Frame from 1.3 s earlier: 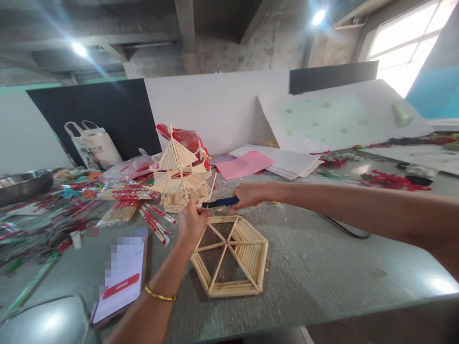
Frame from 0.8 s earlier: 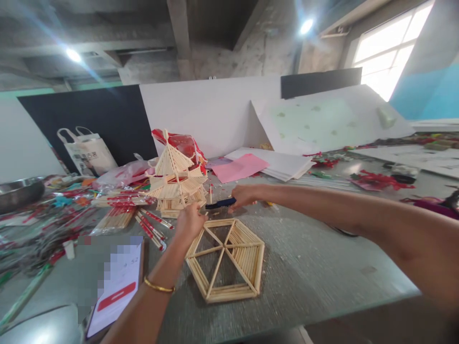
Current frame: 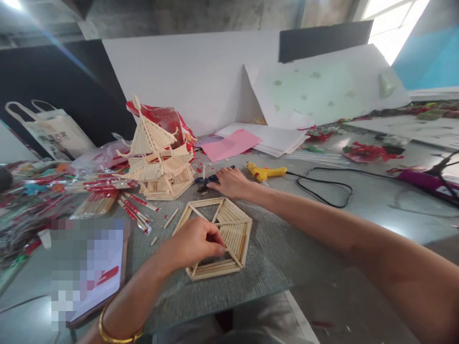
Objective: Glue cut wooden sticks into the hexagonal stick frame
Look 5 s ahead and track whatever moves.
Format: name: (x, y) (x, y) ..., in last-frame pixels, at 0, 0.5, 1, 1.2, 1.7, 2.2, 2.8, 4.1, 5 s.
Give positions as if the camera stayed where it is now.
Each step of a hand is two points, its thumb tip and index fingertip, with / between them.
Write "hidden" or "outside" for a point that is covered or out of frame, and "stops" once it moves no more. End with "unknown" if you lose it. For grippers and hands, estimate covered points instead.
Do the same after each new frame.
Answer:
short wooden stick: hidden hidden (223, 240) (223, 247) (225, 252) (227, 256) stops
left hand: (225, 252)/(225, 252) (224, 249)/(224, 249) (221, 244)/(223, 246) (215, 251)/(219, 255) (212, 258)/(218, 263) (213, 257)/(217, 265) (210, 257)/(214, 266) (211, 252)/(213, 261) (216, 251)/(215, 259)
right hand: (207, 185)/(218, 180) (228, 214)/(228, 220) (237, 242)/(233, 250) (233, 248)/(233, 251) (231, 241)/(230, 244) (240, 273)/(233, 261) (238, 272)/(238, 264) (243, 267)/(246, 268) (243, 266)/(249, 270)

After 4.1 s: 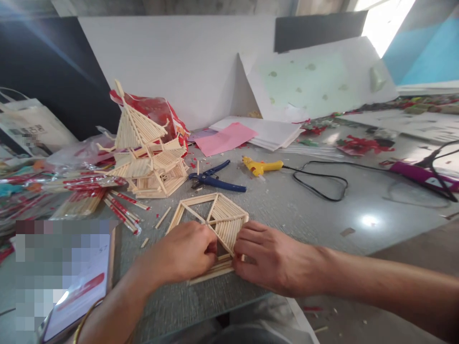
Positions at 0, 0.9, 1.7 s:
left hand: (207, 254)/(209, 263) (213, 253)/(212, 260) (213, 253)/(224, 259)

